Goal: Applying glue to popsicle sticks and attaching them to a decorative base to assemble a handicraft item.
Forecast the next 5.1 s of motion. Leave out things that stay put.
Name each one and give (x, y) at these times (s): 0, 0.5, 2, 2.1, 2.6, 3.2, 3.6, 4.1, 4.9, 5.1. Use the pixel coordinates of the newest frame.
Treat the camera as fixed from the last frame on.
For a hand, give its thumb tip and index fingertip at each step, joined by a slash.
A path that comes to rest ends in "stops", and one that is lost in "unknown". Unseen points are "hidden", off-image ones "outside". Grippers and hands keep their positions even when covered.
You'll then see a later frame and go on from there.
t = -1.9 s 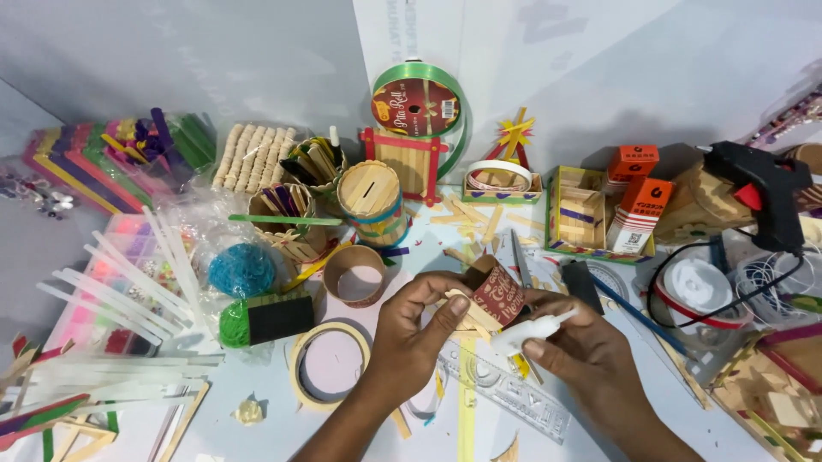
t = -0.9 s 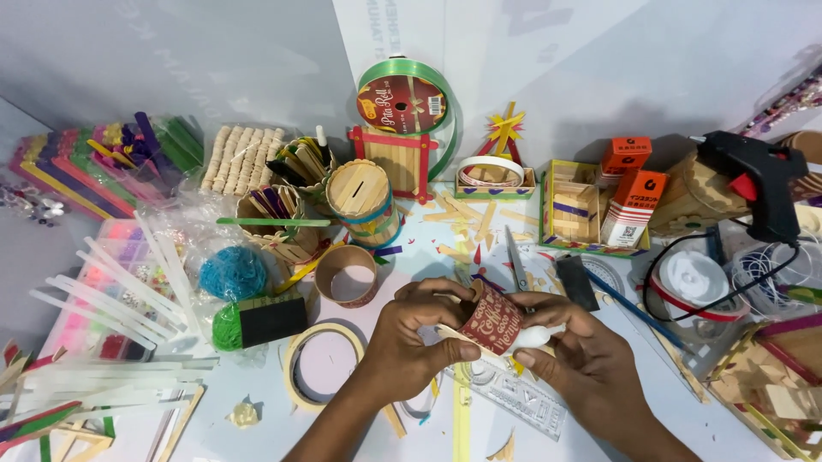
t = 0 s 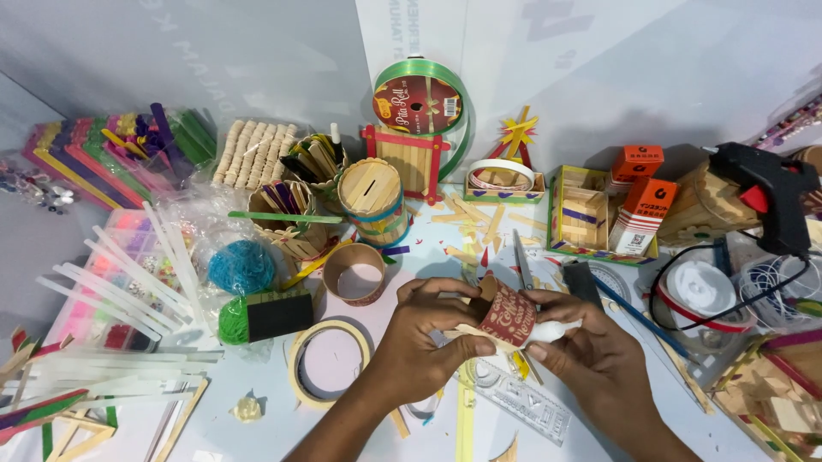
maroon paper coffee cup with sticks attached: (502, 313) (479, 298) (463, 300) (464, 299) (471, 300) (461, 298) (460, 295) (458, 292) (440, 283) (431, 268)
small white glue bottle: (548, 331) (541, 317) (592, 233) (593, 234) (576, 240) stops
left hand: (496, 346)/(496, 337) (490, 322)/(463, 327) (479, 324)/(473, 332) (479, 325)/(473, 332) (488, 329)/(477, 335) (476, 324)/(453, 339) (473, 322)/(452, 341) (468, 317)/(458, 333) (457, 303)/(422, 322) (442, 291)/(428, 295)
right hand: (534, 349)/(537, 324) (541, 328)/(563, 330) (589, 237)/(609, 231) (588, 238)/(612, 220) (493, 327)/(485, 304) (482, 327)/(469, 315) (480, 321)/(474, 322) (480, 320)/(482, 329) (536, 246)/(528, 243) (515, 244)/(509, 239)

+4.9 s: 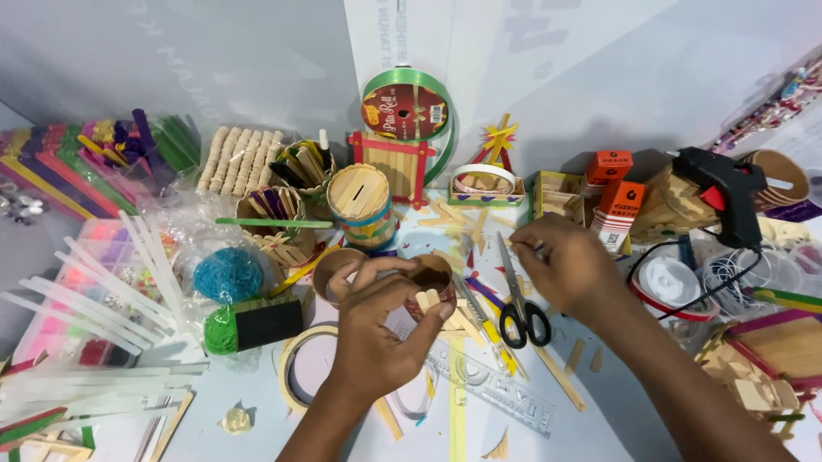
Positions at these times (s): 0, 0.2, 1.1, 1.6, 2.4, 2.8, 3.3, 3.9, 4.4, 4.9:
maroon paper coffee cup with sticks attached: (430, 285) (422, 271) (405, 273) (395, 266) (402, 271) (416, 281) (427, 307) stops
short plain popsicle stick: hidden hidden hidden (453, 220) (424, 214) (447, 273) (440, 298) (432, 306) (429, 308) (432, 315)
left hand: (448, 304)/(414, 324) (433, 292)/(419, 297) (414, 284)/(401, 283) (401, 277)/(391, 272) (403, 281)/(396, 267) (422, 290)/(412, 287) (444, 308)/(434, 321) (438, 306)/(433, 311) (432, 308)/(403, 321) (435, 315)/(406, 327)
right hand: (519, 248)/(511, 245) (498, 247)/(492, 243) (452, 260)/(450, 260) (470, 244)/(462, 238) (444, 216)/(441, 209) (445, 267)/(435, 243) (432, 290)/(426, 277) (425, 289)/(420, 283) (435, 350)/(414, 271) (426, 354)/(412, 279)

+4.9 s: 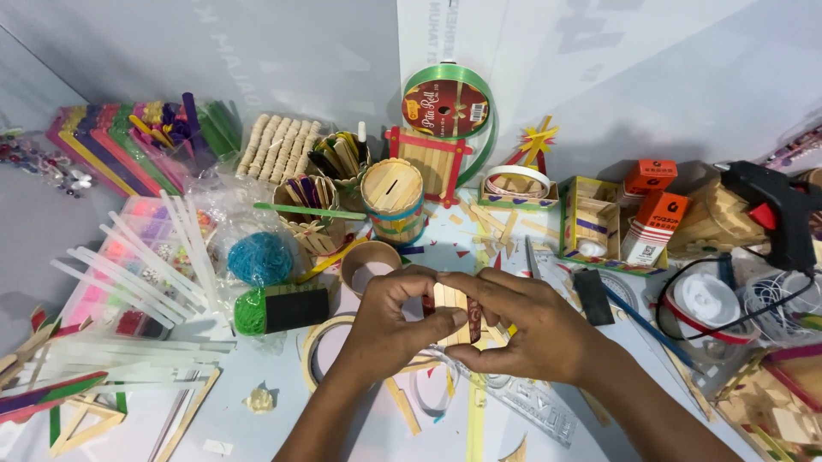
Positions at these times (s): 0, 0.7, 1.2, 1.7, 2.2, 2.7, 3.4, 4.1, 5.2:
maroon paper coffee cup with sticks attached: (455, 311) (475, 293) (467, 313) (464, 309) (449, 268) (447, 257) (443, 255) (442, 258) (445, 262)
short plain popsicle stick: (462, 313) (480, 296) (473, 317) (464, 314) (443, 285) (444, 275) (443, 271) stops
left hand: (465, 314)/(435, 324) (469, 301)/(454, 254) (479, 311)/(449, 327) (463, 307)/(461, 293) (434, 280)/(432, 277) (441, 274)/(437, 268) (443, 273)/(437, 266) (434, 266)/(438, 264) (436, 272)/(413, 242)
right hand: (452, 352)/(444, 276) (467, 332)/(464, 261) (466, 352)/(454, 280) (468, 365)/(464, 247) (465, 307)/(442, 257) (470, 282)/(474, 246) (468, 285)/(474, 279) (463, 292)/(483, 248) (457, 291)/(454, 246)

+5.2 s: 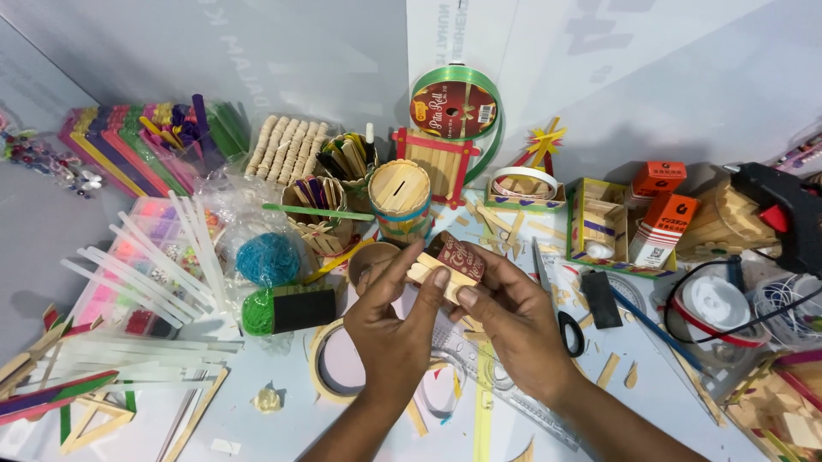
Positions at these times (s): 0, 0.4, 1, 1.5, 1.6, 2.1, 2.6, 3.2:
maroon paper coffee cup with sticks attached: (452, 263) (452, 263) (459, 264) (467, 258) (469, 258) (466, 259) (467, 259) (470, 272)
short plain popsicle stick: (447, 269) (447, 271) (451, 282) (461, 276) (462, 276) (462, 276) (463, 279) (465, 299)
left hand: (442, 274)/(420, 243) (441, 274)/(415, 240) (440, 276)/(444, 276) (441, 270)/(445, 268) (443, 271)/(445, 272) (439, 273)/(440, 265) (445, 277)/(447, 273) (475, 300)/(476, 293)
right hand: (463, 292)/(460, 248) (464, 293)/(461, 247) (464, 301)/(463, 240) (476, 293)/(472, 233) (478, 291)/(474, 233) (479, 295)/(473, 232) (481, 293)/(472, 234) (485, 309)/(473, 237)

